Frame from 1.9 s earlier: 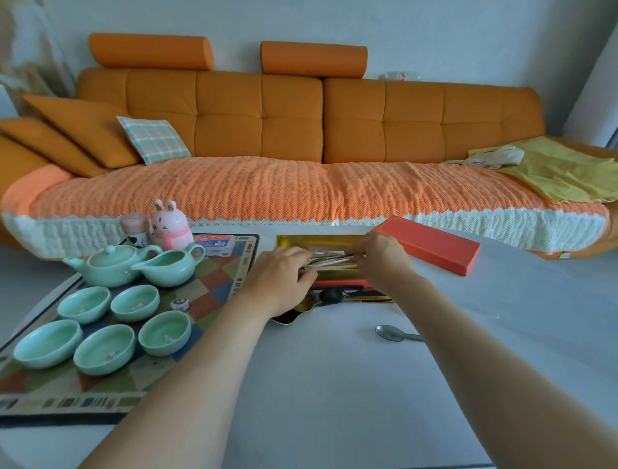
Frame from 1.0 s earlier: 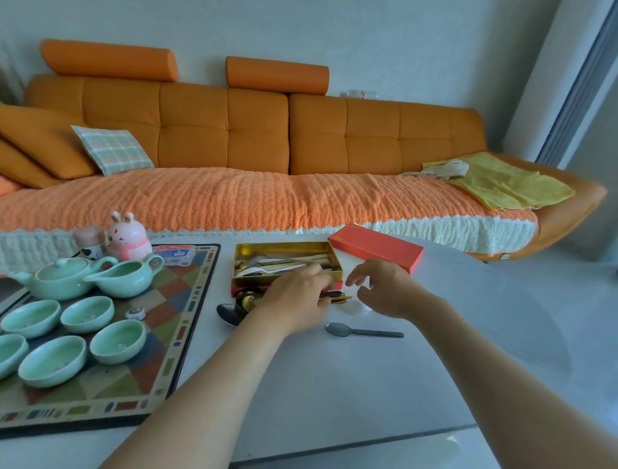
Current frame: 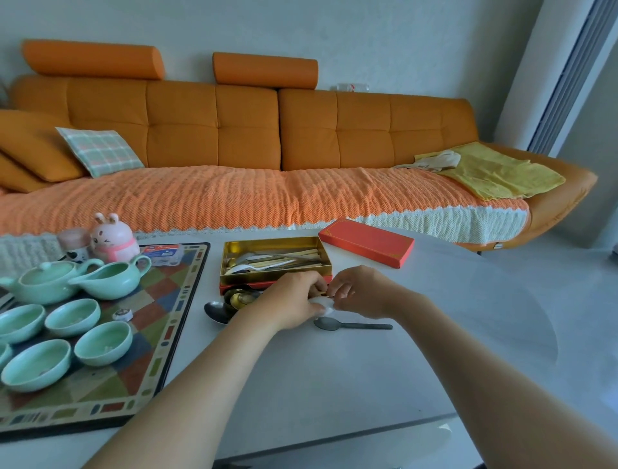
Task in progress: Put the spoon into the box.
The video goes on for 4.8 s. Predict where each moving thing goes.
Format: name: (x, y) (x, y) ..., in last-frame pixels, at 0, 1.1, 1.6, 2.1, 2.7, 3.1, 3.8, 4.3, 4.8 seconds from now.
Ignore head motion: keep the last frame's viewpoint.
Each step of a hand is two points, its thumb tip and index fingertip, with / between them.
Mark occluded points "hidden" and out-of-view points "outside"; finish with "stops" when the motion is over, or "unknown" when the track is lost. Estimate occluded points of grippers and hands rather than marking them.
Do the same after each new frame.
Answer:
white soup spoon: (326, 303) (253, 262) (259, 262) (243, 263) stops
small gray spoon: (349, 325) (349, 325) (349, 325) (349, 325) (291, 263) (279, 261) hidden hidden hidden
small black spoon: (278, 294) (278, 294) (278, 294) (278, 294) (278, 294) (278, 294) (278, 294) (288, 287) (278, 254)
left hand: (329, 304)/(327, 286) (237, 256)/(241, 248) (248, 264)/(251, 249) (317, 312)/(323, 302) (270, 259)/(274, 258) (263, 270)/(266, 251) (270, 273)/(270, 269) (282, 289)/(291, 278) (256, 258)/(259, 238)
right hand: (333, 303)/(326, 296) (284, 256)/(275, 259) (299, 262)/(281, 262) (329, 330)/(324, 318) (310, 269)/(297, 273) (301, 256)/(281, 255) (310, 266)/(291, 265) (305, 286)/(293, 283) (311, 246)/(291, 247)

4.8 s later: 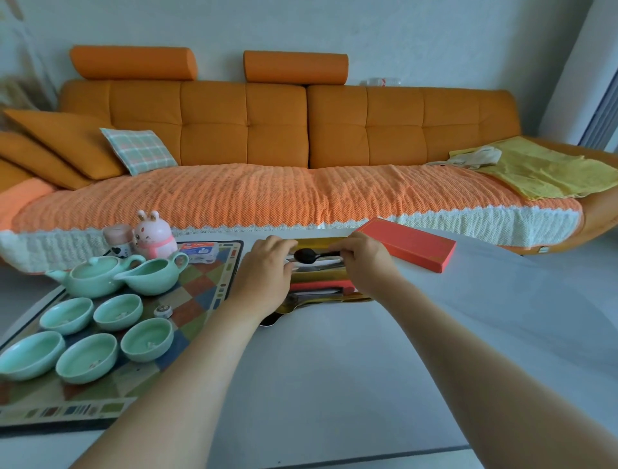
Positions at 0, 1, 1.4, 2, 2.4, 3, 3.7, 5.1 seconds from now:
dark metal spoon: (317, 292) (317, 292) (317, 292) (296, 297) (295, 281) (313, 264) (303, 266) hidden
dark steel spoon: hidden hidden hidden (304, 306) (304, 306) (304, 306) (304, 306) (309, 266)
left hand: (292, 258)/(295, 238) (276, 268)/(286, 270) (286, 307)/(293, 293) (285, 301)/(288, 291) (283, 274)/(282, 273) (302, 272)/(304, 259) (286, 291)/(295, 283) (295, 269)/(305, 257)
right hand: (348, 248)/(327, 247) (330, 274)/(314, 279) (316, 295)/(314, 300) (315, 299)/(305, 299) (314, 281)/(305, 282) (335, 259)/(316, 261) (315, 297)/(313, 307) (332, 269)/(314, 267)

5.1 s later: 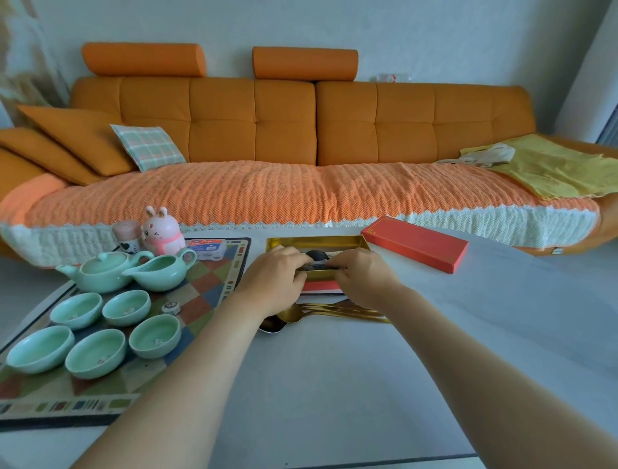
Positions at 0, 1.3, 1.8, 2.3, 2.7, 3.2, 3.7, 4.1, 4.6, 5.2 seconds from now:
dark steel spoon: (320, 266) (299, 257) (313, 265) (306, 268) (306, 268) (306, 268) hidden hidden hidden hidden
gold spoon: (323, 312) (323, 312) (323, 312) (323, 312) (323, 312) (306, 333) (297, 253) (303, 239) (304, 249) (305, 254)
left hand: (304, 267)/(314, 255) (278, 252)/(293, 245) (300, 272)/(304, 249) (297, 275)/(302, 271) (288, 305)/(299, 306) (303, 321)/(301, 307) (288, 245)/(285, 241) (277, 242)/(280, 227) (297, 251)/(292, 243) (297, 264)/(301, 260)
right hand: (341, 268)/(322, 266) (337, 259)/(321, 254) (345, 258)/(324, 258) (329, 290)/(317, 296) (329, 300)/(318, 303) (319, 320)/(320, 321) (336, 256)/(322, 252) (345, 238)/(326, 234) (336, 244)/(317, 244) (329, 258)/(315, 256)

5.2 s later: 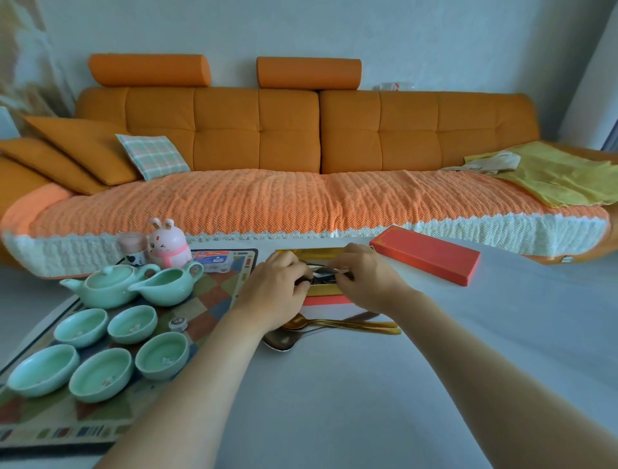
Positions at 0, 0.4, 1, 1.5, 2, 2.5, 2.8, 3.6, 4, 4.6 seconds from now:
gold spoon: (330, 322) (330, 322) (330, 322) (320, 334) (312, 257) (317, 268) (316, 271) (332, 275) (332, 275) hidden
gold spoon: (335, 326) (335, 326) (335, 326) (335, 326) (335, 326) (335, 326) (335, 326) (335, 326) (321, 336) (307, 268)
left hand: (308, 278)/(311, 273) (301, 291)/(308, 290) (298, 316)/(309, 312) (305, 324)/(309, 320) (299, 249)/(295, 241) (297, 269)/(301, 254) (306, 276)/(301, 261) (307, 308)/(305, 310) (314, 334)/(319, 319) (297, 260)/(300, 250)
right hand: (341, 271)/(326, 269) (353, 287)/(332, 290) (330, 325)/(328, 321) (340, 312)/(342, 324) (353, 261)/(335, 257) (350, 263)/(328, 265) (346, 262)/(327, 263) (334, 314)/(338, 326) (327, 325)/(326, 326) (335, 273)/(325, 267)

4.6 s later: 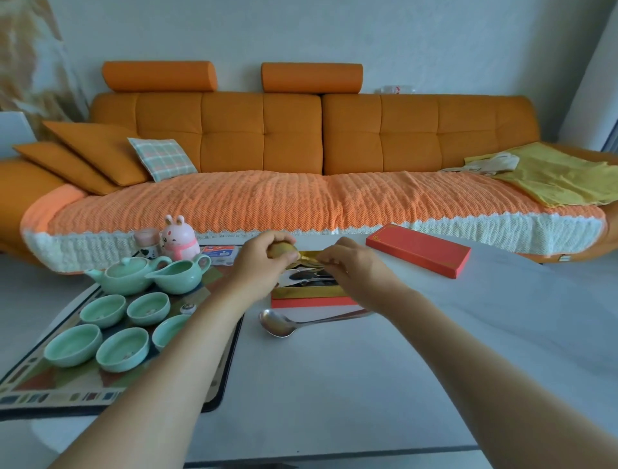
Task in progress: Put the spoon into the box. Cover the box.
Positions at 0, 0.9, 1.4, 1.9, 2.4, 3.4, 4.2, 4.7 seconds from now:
gold spoon: (303, 257) (310, 266) (314, 267) (318, 268) hidden hidden hidden hidden
large silver spoon: (304, 323) (304, 323) (304, 323) (297, 323) (298, 262) (320, 268) (333, 270) hidden
left hand: (295, 251)/(297, 242) (309, 270)/(301, 254) (304, 286)/(302, 280) (279, 326)/(289, 325) (269, 248)/(280, 242) (310, 268)/(303, 256) (314, 260)/(307, 238) (390, 238)/(383, 230)
right hand: (330, 263)/(321, 258) (321, 259)/(317, 262) (327, 283)/(319, 293) (316, 319)/(309, 315) (332, 263)/(316, 256) (341, 264)/(330, 261) (359, 246)/(349, 241) (429, 264)/(428, 243)

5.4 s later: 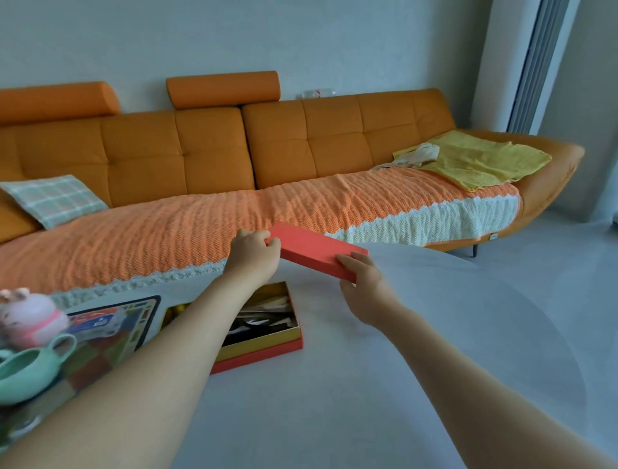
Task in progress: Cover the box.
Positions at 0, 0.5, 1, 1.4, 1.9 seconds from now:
red box lid: (317, 251) (224, 300) (219, 322) (231, 321) (234, 321)
left hand: (274, 234)/(267, 229) (155, 316)/(159, 326) (128, 338)/(135, 362) (188, 324)/(184, 297) (193, 321)/(189, 298)
right hand: (346, 282)/(337, 258) (267, 323)/(259, 294) (268, 343)/(254, 316) (251, 315)/(260, 285) (250, 312)/(260, 284)

